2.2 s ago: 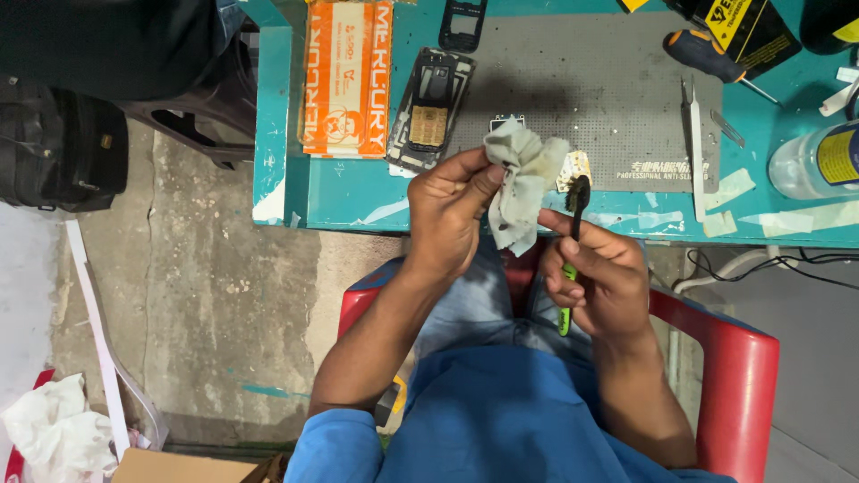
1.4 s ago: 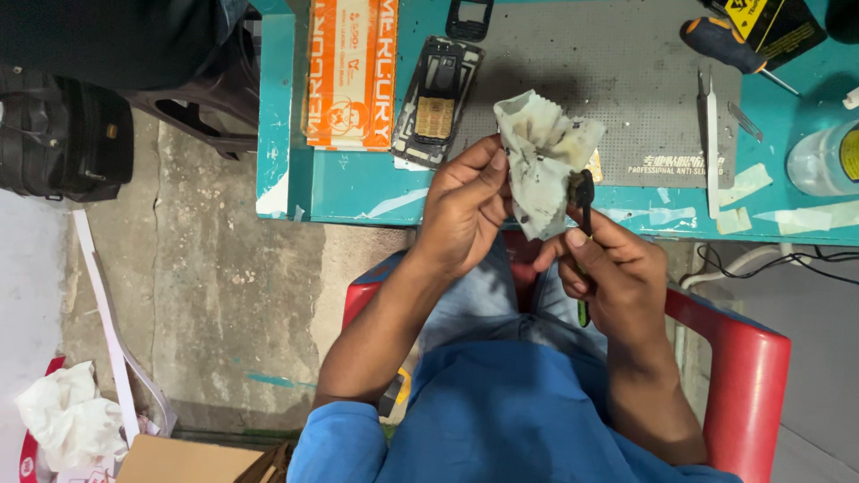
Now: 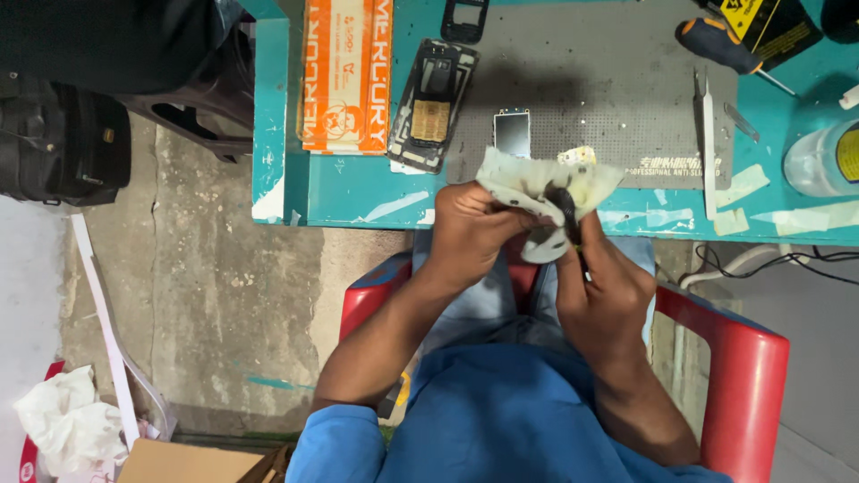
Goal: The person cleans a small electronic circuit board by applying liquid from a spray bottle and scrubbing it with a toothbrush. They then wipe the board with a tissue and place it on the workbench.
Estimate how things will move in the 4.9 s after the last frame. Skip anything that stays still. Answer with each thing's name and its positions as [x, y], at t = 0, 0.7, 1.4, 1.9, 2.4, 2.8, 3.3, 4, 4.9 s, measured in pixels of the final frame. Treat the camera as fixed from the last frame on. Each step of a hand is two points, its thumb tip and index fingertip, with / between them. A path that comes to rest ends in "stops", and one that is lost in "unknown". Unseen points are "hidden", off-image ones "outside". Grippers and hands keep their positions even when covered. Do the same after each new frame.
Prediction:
stained white tissue: [541, 192] [529, 206] [617, 3] hidden hidden hidden hidden hidden hidden
green and black toothbrush: [577, 246] [585, 263] [666, 260] [700, 158] [641, 94] stops
phone circuit board with screen: [511, 142] [511, 142] [511, 142] [511, 142] [511, 142] [519, 136] [517, 141] [515, 148] [516, 159]
white and yellow keypad membrane: [577, 160] [577, 160] [577, 160] [577, 160] [577, 160] [574, 162] [581, 170] [578, 185] [567, 190]
left hand: [538, 212]/[544, 198] [535, 203]/[544, 193] outside/[516, 0] [521, 170]/[530, 97] [520, 210]/[507, 105] [536, 227]/[515, 116] [529, 224]/[522, 130] [520, 216]/[506, 128] [528, 205]/[496, 141]
right hand: [564, 237]/[585, 196] [593, 238]/[553, 218] [667, 241]/[636, 211] [674, 191]/[708, 140] [593, 178]/[621, 120] [583, 177]/[607, 124] [606, 170]/[629, 130] [596, 199]/[601, 184] [583, 215]/[601, 179]

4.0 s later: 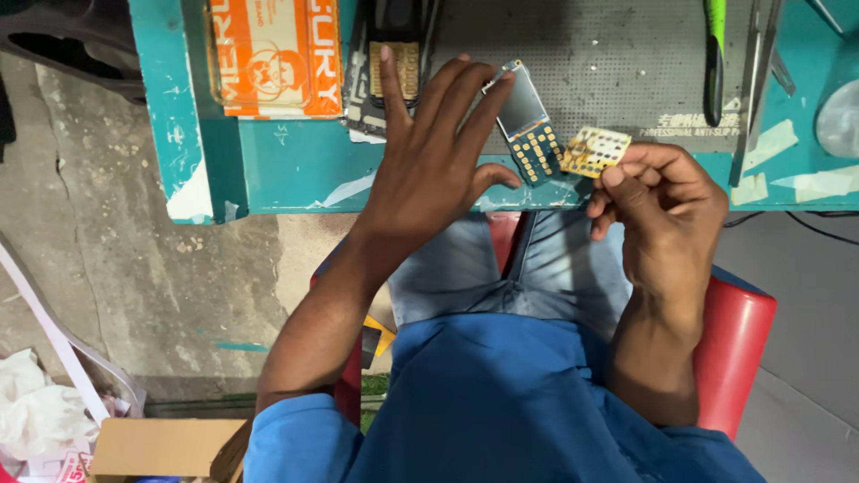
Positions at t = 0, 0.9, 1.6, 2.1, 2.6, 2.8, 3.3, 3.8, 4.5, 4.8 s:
white and yellow keypad membrane: [593, 152] [577, 155] [561, 148] stops
left hand: [517, 187]/[503, 76] [527, 173]/[488, 92] [512, 187]/[523, 141] [505, 180]/[528, 156] [504, 179]/[529, 157] [502, 180]/[529, 156] [502, 180]/[528, 158] [501, 178]/[532, 157] stops
right hand: [613, 168]/[620, 147] [593, 185]/[618, 139] [575, 179]/[597, 132] [573, 179]/[594, 133] [575, 179]/[596, 133] [574, 181]/[595, 136] [573, 181]/[600, 136] [560, 186]/[581, 152] [559, 181]/[575, 164] [563, 180]/[576, 166]

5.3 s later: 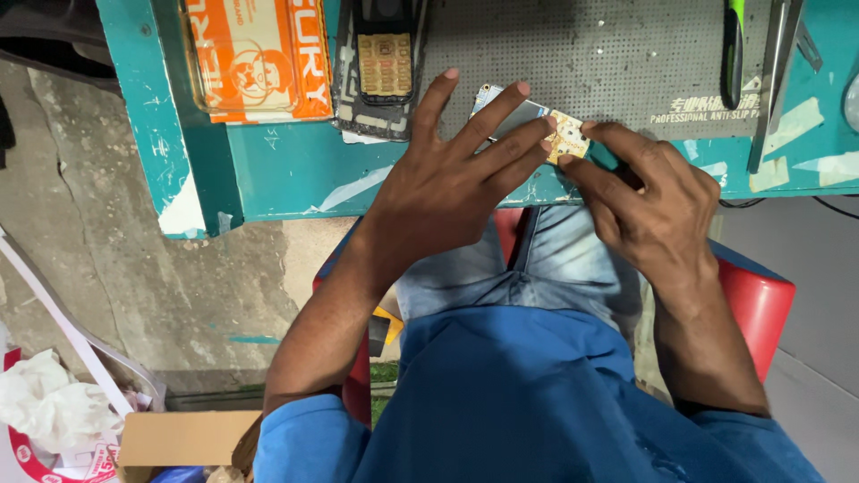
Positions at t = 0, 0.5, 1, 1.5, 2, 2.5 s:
white and yellow keypad membrane: [566, 138] [565, 136] [565, 139] [568, 142] [590, 145] [586, 143]
left hand: [503, 170]/[543, 143] [505, 171]/[542, 145] [504, 169]/[539, 145] [507, 174]/[545, 145] [491, 168]/[552, 123] [500, 170]/[551, 128]
right hand: [578, 173]/[569, 163] [590, 175]/[555, 160] [576, 174]/[576, 166] [565, 182]/[597, 130] [617, 148]/[620, 150] [628, 137]/[623, 128]

